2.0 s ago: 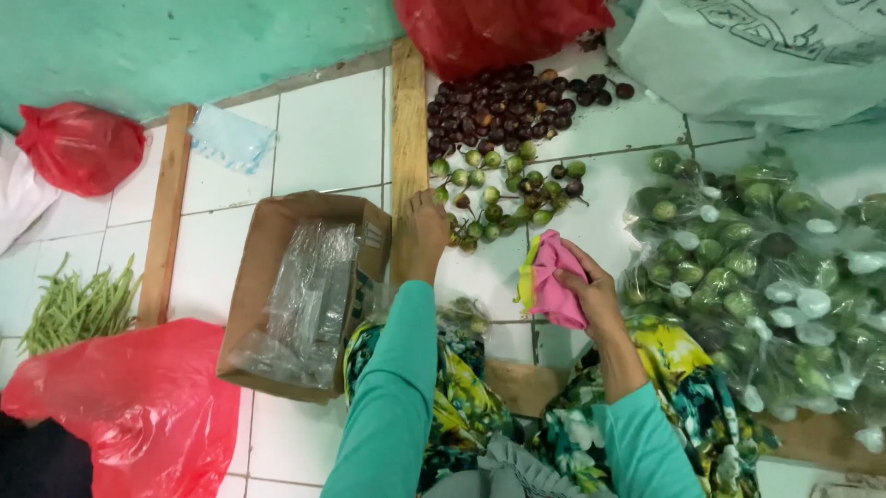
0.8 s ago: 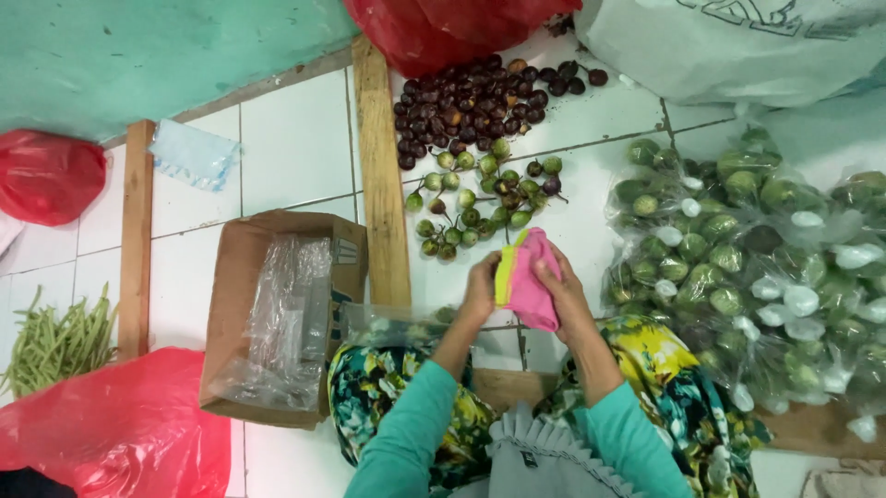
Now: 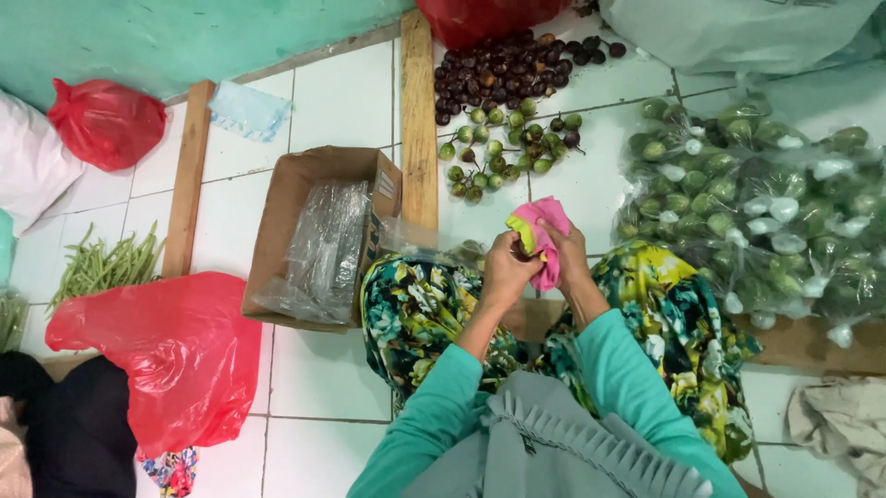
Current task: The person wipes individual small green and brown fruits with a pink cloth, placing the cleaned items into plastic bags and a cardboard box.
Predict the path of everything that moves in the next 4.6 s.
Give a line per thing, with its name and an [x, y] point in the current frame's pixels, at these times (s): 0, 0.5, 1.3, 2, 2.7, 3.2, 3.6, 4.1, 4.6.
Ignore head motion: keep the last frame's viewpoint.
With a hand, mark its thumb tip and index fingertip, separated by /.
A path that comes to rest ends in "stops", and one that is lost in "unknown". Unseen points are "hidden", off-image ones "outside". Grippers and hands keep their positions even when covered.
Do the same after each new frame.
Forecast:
pink cloth with yellow trim: [541, 238] [533, 260] [544, 261] [563, 244] [556, 250] [553, 253] [560, 255] [496, 296] [496, 296]
small round green fruit: [521, 249] [519, 255] [516, 265] [513, 251] [526, 253] [524, 261] [510, 266] [466, 275] [377, 235]
left hand: [544, 261]/[523, 239] [534, 271]/[506, 215] [539, 273]/[493, 217] [525, 250]/[495, 233] [543, 264]/[502, 226] [527, 253]/[498, 240] [504, 255]/[488, 249] [462, 264]/[458, 255] [401, 247]/[401, 245]
right hand: [535, 220]/[542, 212] [520, 251]/[525, 224] [523, 248]/[526, 238] [571, 226]/[567, 228] [524, 240]/[530, 239] [525, 236]/[529, 230] [547, 233]/[557, 239] [465, 254]/[463, 263] [373, 225]/[387, 223]

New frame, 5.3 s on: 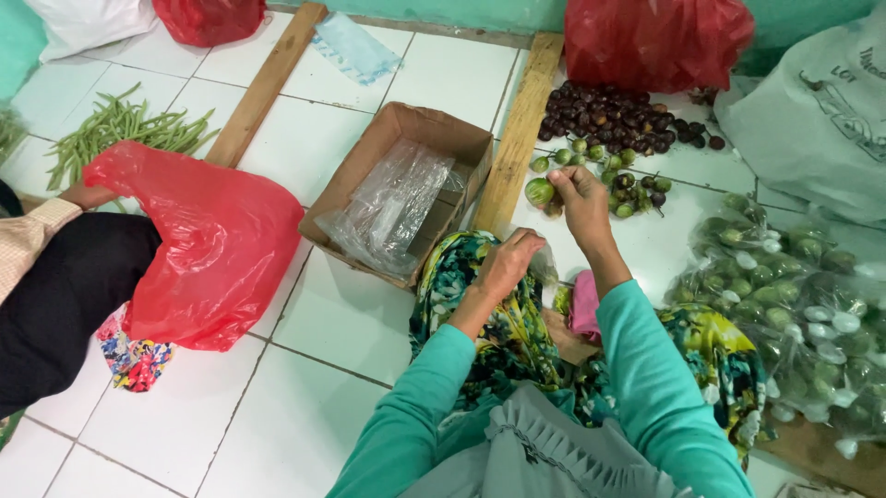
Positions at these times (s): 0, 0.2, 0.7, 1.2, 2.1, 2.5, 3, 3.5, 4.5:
pink cloth with yellow trim: [583, 303] [583, 303] [583, 303] [583, 303] [583, 303] [600, 301] [608, 283] [707, 235] [659, 261]
small clear plastic bag of fruits: [540, 266] [539, 268] [543, 273] [549, 276] [544, 256] [523, 255] [529, 251] stops
small round green fruit: [540, 191] [547, 199] [573, 215] [576, 229] hidden hidden hidden hidden hidden
left hand: [543, 244]/[545, 244] [553, 246]/[553, 244] [562, 252]/[565, 252] [562, 256]/[560, 250] [544, 233]/[536, 232] [502, 219]/[500, 213] [504, 185]/[504, 163] [586, 221]/[587, 205] [590, 278]/[586, 278]
right hand: [554, 172]/[552, 181] [564, 182]/[557, 190] [599, 203]/[589, 207] [593, 215]/[588, 219] [564, 220]/[561, 214] [596, 293]/[597, 270] [601, 293]/[594, 271] [671, 266]/[681, 234] [607, 284]/[610, 249]

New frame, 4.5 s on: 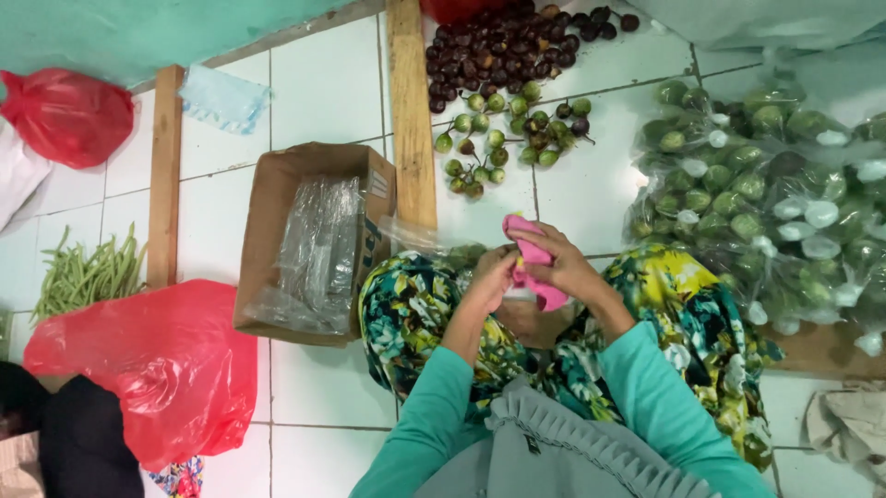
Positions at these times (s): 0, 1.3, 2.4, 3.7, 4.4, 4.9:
pink cloth with yellow trim: [534, 260] [529, 307] [526, 314] [511, 332] [514, 330] [500, 341]
small green-brown fruit: hidden [498, 278] [512, 284] hidden [511, 295] [501, 308]
left hand: [524, 251]/[524, 249] [496, 273]/[497, 271] [508, 283]/[509, 280] [513, 289]/[509, 276] [524, 301]/[496, 270] [520, 308]/[480, 260]
right hand: [522, 273]/[511, 234] [530, 292]/[552, 239] [538, 280]/[534, 264] [524, 306]/[520, 272] [518, 293]/[524, 270] [506, 304]/[505, 284]

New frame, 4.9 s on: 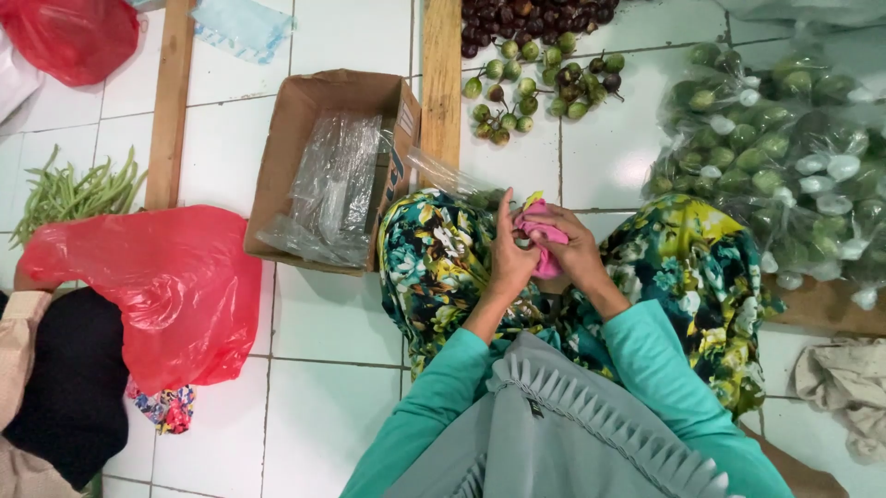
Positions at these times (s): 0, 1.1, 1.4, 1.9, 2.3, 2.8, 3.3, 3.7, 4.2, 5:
pink cloth with yellow trim: [543, 237] [541, 236] [541, 228] [552, 231] [537, 235] [537, 235] [537, 235] [537, 235] [537, 235] [571, 221]
small clear plastic bag of fruits: [465, 190] [465, 190] [465, 190] [465, 190] [465, 190] [472, 195] [503, 208] [513, 218] [516, 217] [478, 201]
small green-brown fruit: [523, 238] [524, 239] [526, 237] [537, 228] [542, 224] [553, 224] [560, 195] [512, 172] hidden hidden
left hand: [541, 241]/[507, 190] [539, 241]/[493, 189] [542, 240]/[493, 186] [547, 242]/[502, 193] [544, 239]/[505, 191] [427, 160]/[418, 154] [515, 188]/[520, 185] [520, 203]/[524, 204] [524, 191]/[522, 195] [419, 170]/[419, 169]
right hand: [529, 234]/[529, 216] [529, 228]/[532, 220] [536, 233]/[538, 222] [555, 211]/[560, 204] [539, 222]/[537, 207] [550, 219]/[548, 207] [556, 205]/[560, 179] [513, 174]/[512, 157] [536, 172]/[516, 165] [567, 232]/[562, 203]

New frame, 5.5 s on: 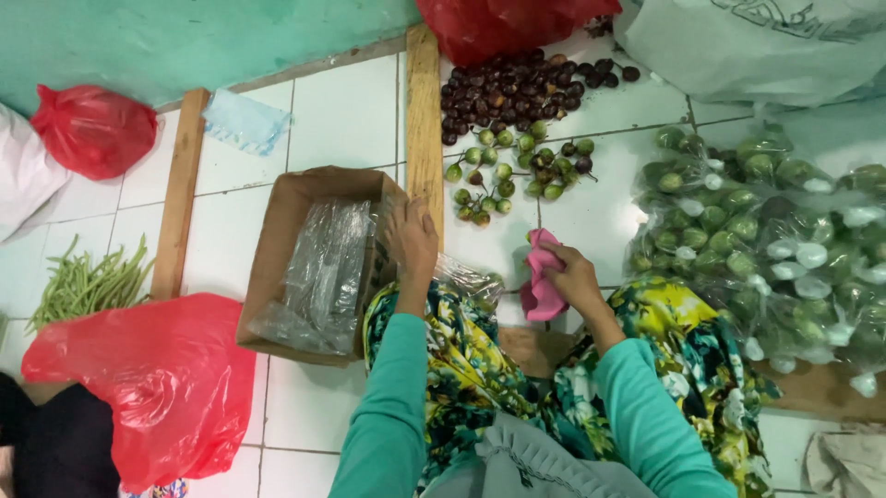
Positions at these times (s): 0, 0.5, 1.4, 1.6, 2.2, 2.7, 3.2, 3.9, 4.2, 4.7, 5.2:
pink cloth with yellow trim: [541, 275] [587, 219] [577, 249] [552, 292] [534, 330] [553, 335] [582, 311] [554, 346] [536, 341] [538, 349] [537, 361]
small round green fruit: [503, 172] [499, 172] [543, 243] hidden hidden hidden [523, 296] [533, 305] hidden hidden hidden
left hand: [429, 213]/[418, 203] [495, 174]/[486, 164] [551, 229]/[544, 235] [530, 267]/[533, 277] [526, 282]/[528, 292] [549, 286]/[538, 286] [543, 302]/[523, 280] [541, 316]/[504, 266] [529, 312]/[513, 268] [531, 311]/[514, 272] [529, 314]/[510, 275]
right hand: [545, 272]/[540, 243] [575, 219]/[574, 212] [563, 238]/[568, 219] [531, 268]/[539, 260] [536, 280]/[539, 277] [558, 269]/[556, 270] [597, 257]/[592, 261] [562, 271]/[554, 265] [520, 298]/[530, 272] [523, 302]/[535, 284] [515, 311]/[527, 286]

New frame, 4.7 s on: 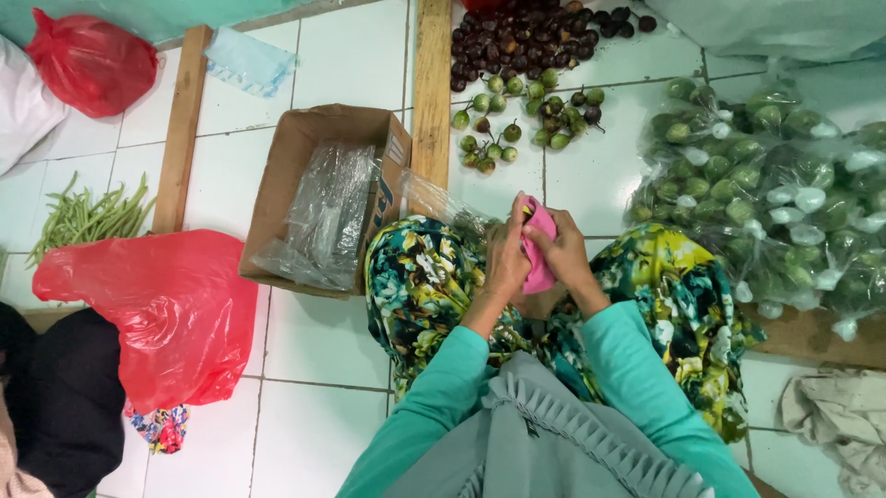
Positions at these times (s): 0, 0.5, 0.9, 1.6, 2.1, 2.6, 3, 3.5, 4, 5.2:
pink cloth with yellow trim: [537, 243] [539, 244] [546, 237] [557, 224] [540, 238] [534, 235] [566, 218] [561, 222] [541, 234] [576, 216]
left hand: [529, 241]/[516, 197] [527, 245]/[512, 200] [542, 241]/[527, 202] [526, 226]/[529, 224] [521, 231]/[525, 236] [515, 230]/[523, 232] [522, 219]/[528, 212] [549, 231]/[539, 218] [529, 227]/[529, 218] [525, 228]/[528, 214]
right hand: [523, 228]/[535, 213] [515, 231]/[528, 210] [541, 204]/[545, 214] [558, 204]/[561, 199] [535, 229]/[538, 219] [533, 237]/[532, 218] [578, 199]/[582, 193] [559, 211]/[570, 193] [531, 220]/[541, 209] [591, 196]/[593, 194]

